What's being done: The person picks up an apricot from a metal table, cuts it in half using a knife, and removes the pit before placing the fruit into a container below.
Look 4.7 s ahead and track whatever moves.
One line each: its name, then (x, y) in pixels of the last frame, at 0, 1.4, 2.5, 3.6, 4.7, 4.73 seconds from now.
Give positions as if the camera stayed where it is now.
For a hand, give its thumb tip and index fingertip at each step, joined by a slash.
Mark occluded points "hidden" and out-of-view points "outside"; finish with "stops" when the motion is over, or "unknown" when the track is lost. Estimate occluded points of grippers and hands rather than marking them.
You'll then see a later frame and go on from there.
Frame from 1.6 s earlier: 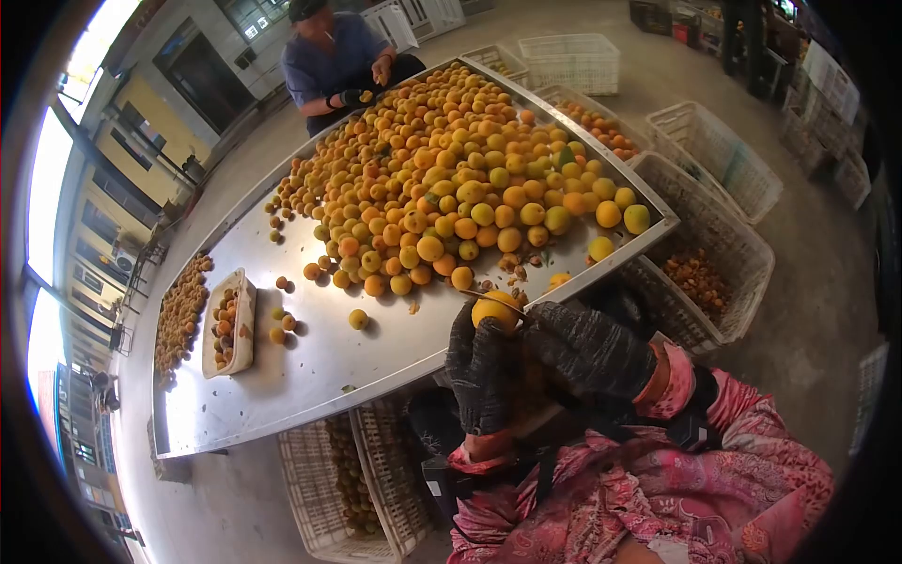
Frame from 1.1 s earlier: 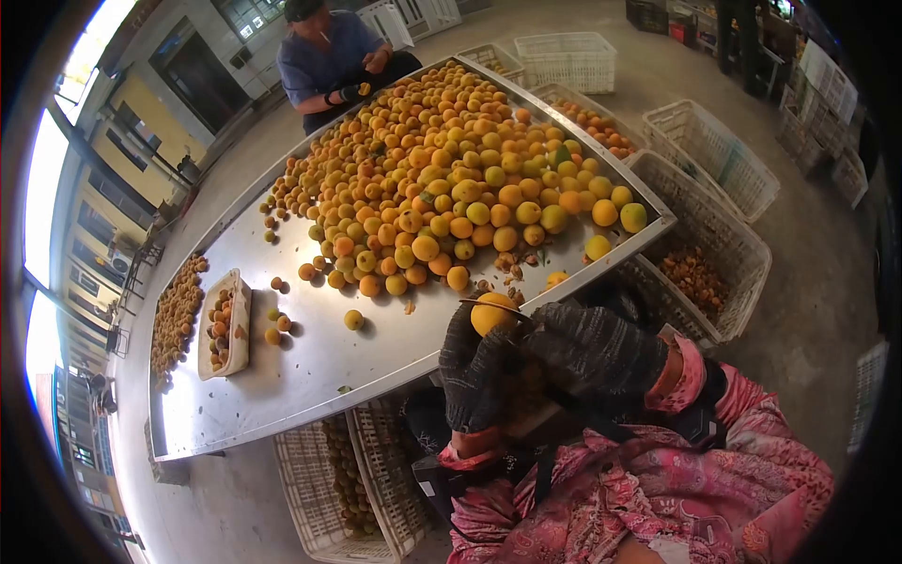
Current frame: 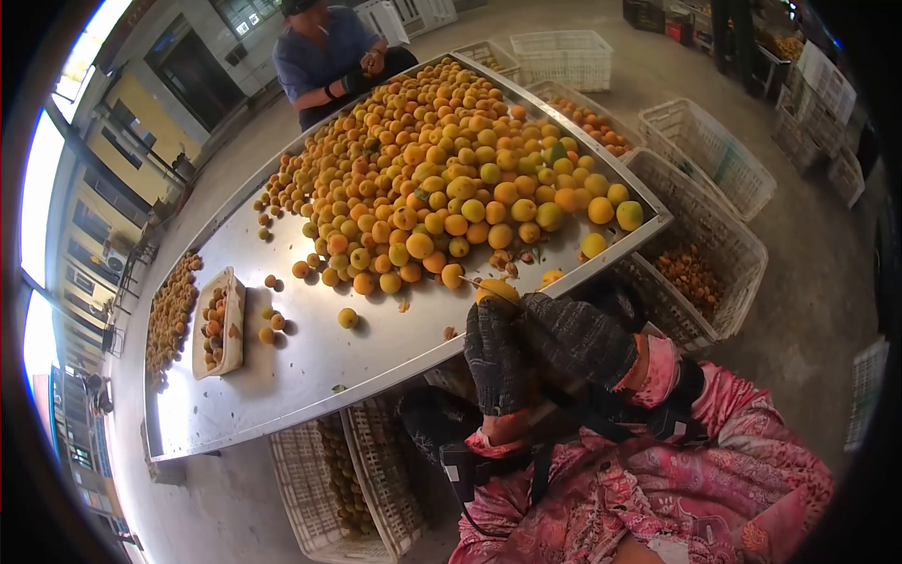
curved knife with red handle: (496, 292) (481, 296) (482, 297) (492, 311) (484, 306) (498, 307)
right hand: (527, 339)/(520, 314) (531, 335)/(516, 318) (527, 338)/(509, 325) (541, 357)/(520, 335) (532, 348)/(527, 328) (534, 348)/(526, 328)

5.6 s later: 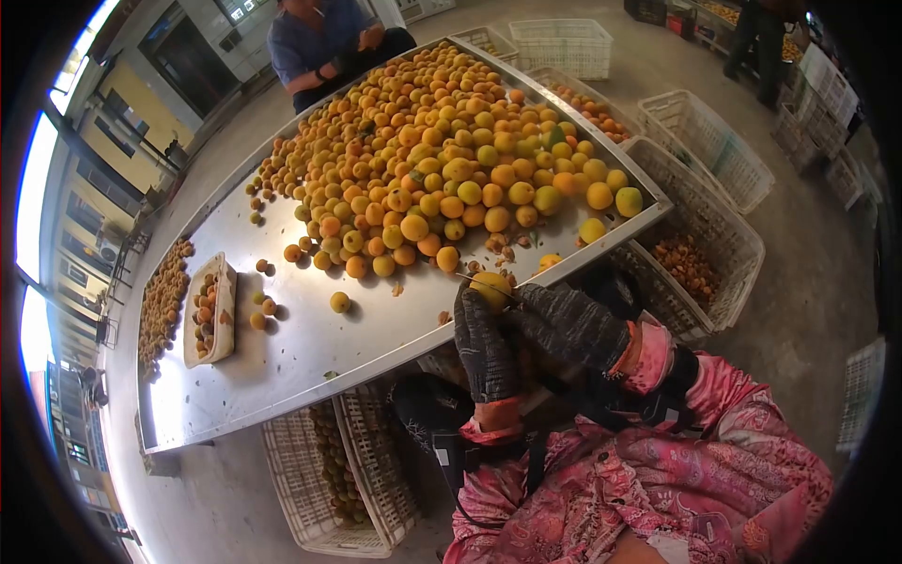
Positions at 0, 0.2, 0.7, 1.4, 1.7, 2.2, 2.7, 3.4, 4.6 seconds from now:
curved knife with red handle: (493, 286) (498, 290) (492, 293) (483, 291) (478, 284) (491, 293) (513, 297) (505, 311) (486, 336)
yellow apricot: (489, 290) (489, 288) (488, 290) (485, 295) (485, 293) (476, 298) (505, 314) (519, 328) (471, 336)
left hand: (467, 301)/(486, 295) (468, 289)/(496, 286) (485, 291)/(489, 288) (485, 296)/(494, 291) (490, 288)/(497, 285) (475, 294)/(476, 292) (491, 314)/(500, 302) (498, 321)/(505, 309) (460, 353)/(462, 327)
right hand: (534, 330)/(520, 305) (521, 332)/(513, 305) (531, 334)/(510, 313) (523, 335)/(504, 320) (531, 335)/(515, 313) (524, 339)/(512, 318) (512, 339)/(495, 290) (519, 358)/(501, 297) (533, 386)/(512, 367)

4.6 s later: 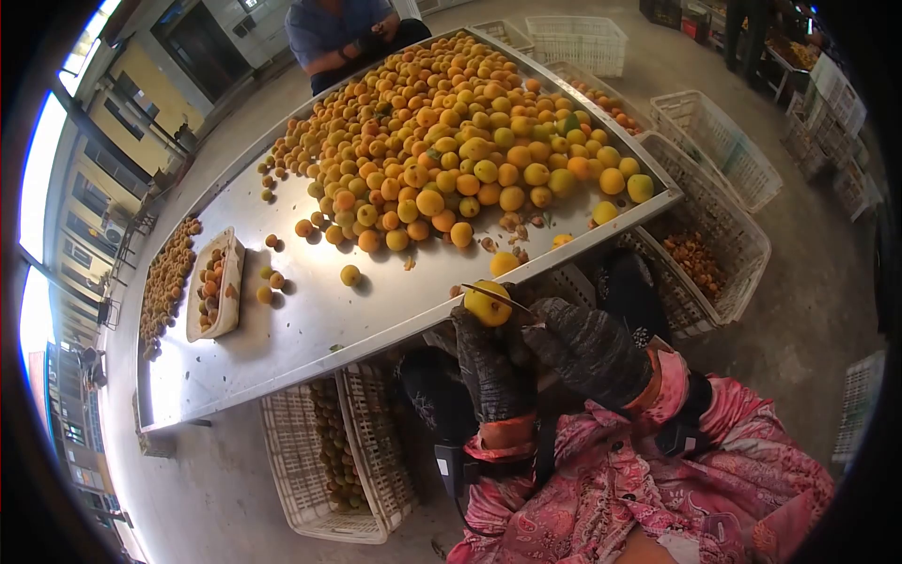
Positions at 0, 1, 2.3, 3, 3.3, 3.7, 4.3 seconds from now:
curved knife with red handle: (505, 299) (503, 288) (510, 298) (502, 298) (516, 308) (513, 310) (543, 295)
yellow apricot: (488, 302) (517, 299) (517, 302) (512, 303) (520, 308) (519, 312) (533, 322)
left hand: (476, 317)/(478, 293) (513, 308)/(504, 284) (523, 304)/(519, 288) (522, 304)/(516, 288) (528, 310)/(519, 284) (533, 314)/(527, 297) (509, 309)/(536, 305)
right hand: (549, 352)/(530, 330) (545, 354)/(530, 317) (553, 350)/(530, 319) (547, 341)/(526, 315) (556, 348)/(532, 333) (561, 366)/(537, 341) (548, 342)/(528, 293)

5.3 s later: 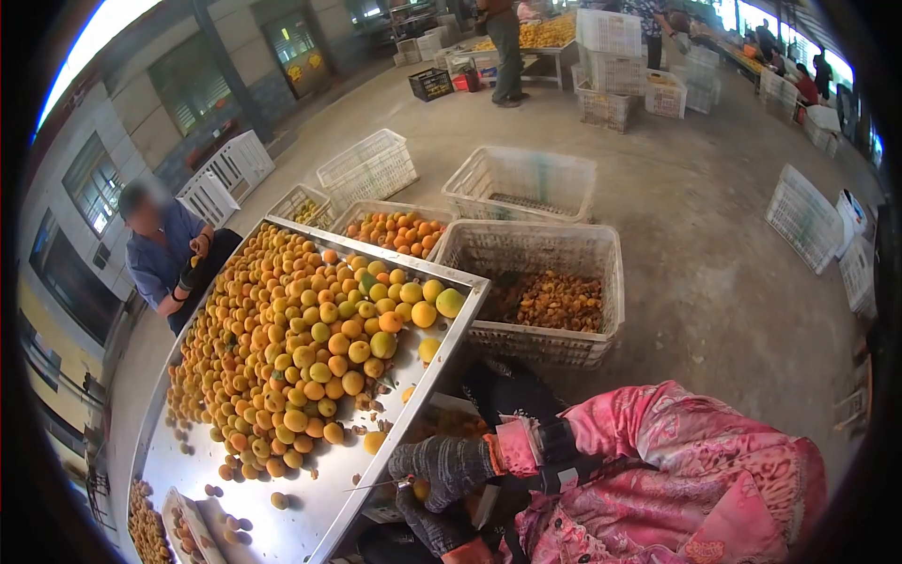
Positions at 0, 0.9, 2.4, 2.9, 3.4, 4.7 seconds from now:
curved knife with red handle: (392, 482) (364, 503) (390, 485) (376, 484) (375, 480) (404, 450)
yellow apricot: (419, 488) (364, 503) (361, 496) (357, 488) (384, 502) (403, 476)
left hand: (399, 481)/(410, 459) (354, 518)/(361, 490) (350, 507)/(364, 488) (352, 490)/(358, 479) (371, 502)/(380, 480) (364, 507)/(380, 488)
right hand: (429, 504)/(401, 481) (410, 515)/(387, 500) (421, 506)/(403, 489) (406, 498)/(387, 482) (401, 519)/(363, 489) (414, 480)/(386, 463)

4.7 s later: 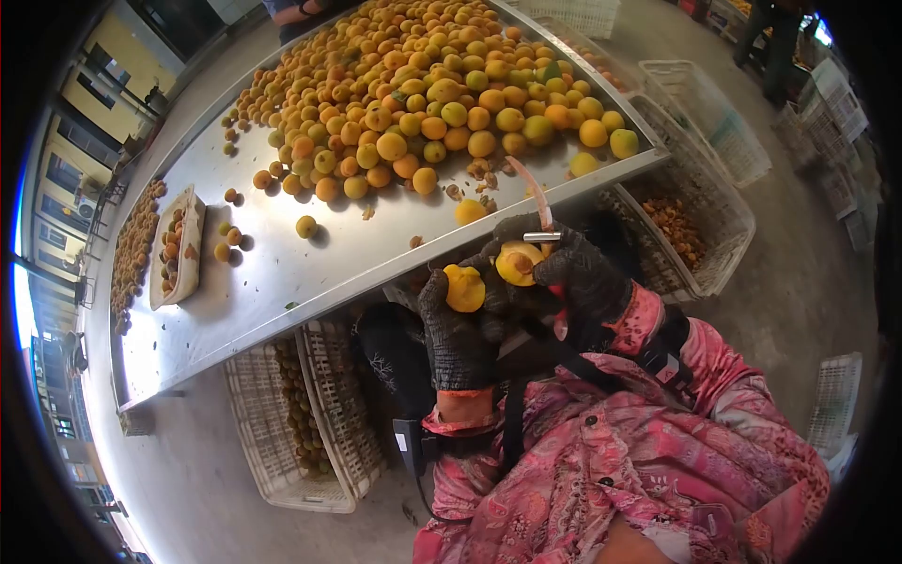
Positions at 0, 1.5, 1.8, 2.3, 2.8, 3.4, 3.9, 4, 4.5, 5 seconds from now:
curved knife with red handle: (544, 233) (535, 232) (511, 227) (541, 203) (613, 129) (545, 145) (514, 309) (540, 261) (560, 155) (489, 290)
yellow apricot: (519, 262) (502, 237) (471, 242) (437, 265) (497, 284) (525, 296) (522, 295) (521, 295) (519, 295) (507, 291)
left hand: (435, 274)/(466, 262) (455, 293)/(434, 268) (481, 264)/(452, 231) (390, 268)/(423, 235) (442, 267)/(494, 251) (541, 285)/(512, 260) (506, 270)/(515, 254) (491, 267)/(516, 254) (544, 298)/(519, 264) (551, 308)/(539, 272)
right hand: (534, 273)/(504, 236) (513, 237)/(499, 215) (492, 249)/(481, 216) (531, 223)/(510, 188) (553, 126)/(526, 121) (500, 163)/(485, 154) (483, 304)/(476, 287) (483, 298)/(477, 272) (532, 174)/(513, 161) (463, 304)/(448, 279)

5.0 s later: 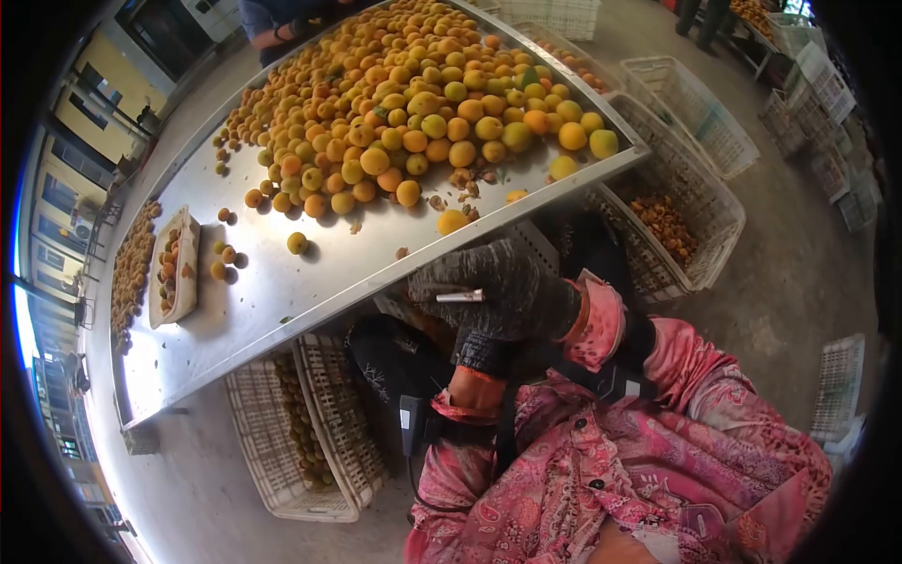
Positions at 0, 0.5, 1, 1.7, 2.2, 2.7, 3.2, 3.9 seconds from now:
curved knife with red handle: (462, 296) (540, 165) (537, 205) (497, 165) (484, 351) (471, 316) (480, 297) (427, 209)
yellow apricot: (488, 296) (477, 292) (463, 292) (515, 312) (494, 312) (479, 311) (467, 311) hidden
left hand: (534, 311)/(521, 277) (451, 271)/(476, 263) (429, 279)/(464, 268) (541, 296)/(504, 272) (477, 284)/(493, 273) (444, 285)/(468, 278) (446, 300)/(471, 285) (435, 301)/(458, 291)
right hand: (439, 310)/(422, 287) (495, 216)/(486, 197) (489, 238)/(480, 223) (469, 192)/(454, 197) (451, 326)/(445, 315) (481, 329)/(461, 301) (471, 316)/(469, 291) (443, 227)/(447, 210)

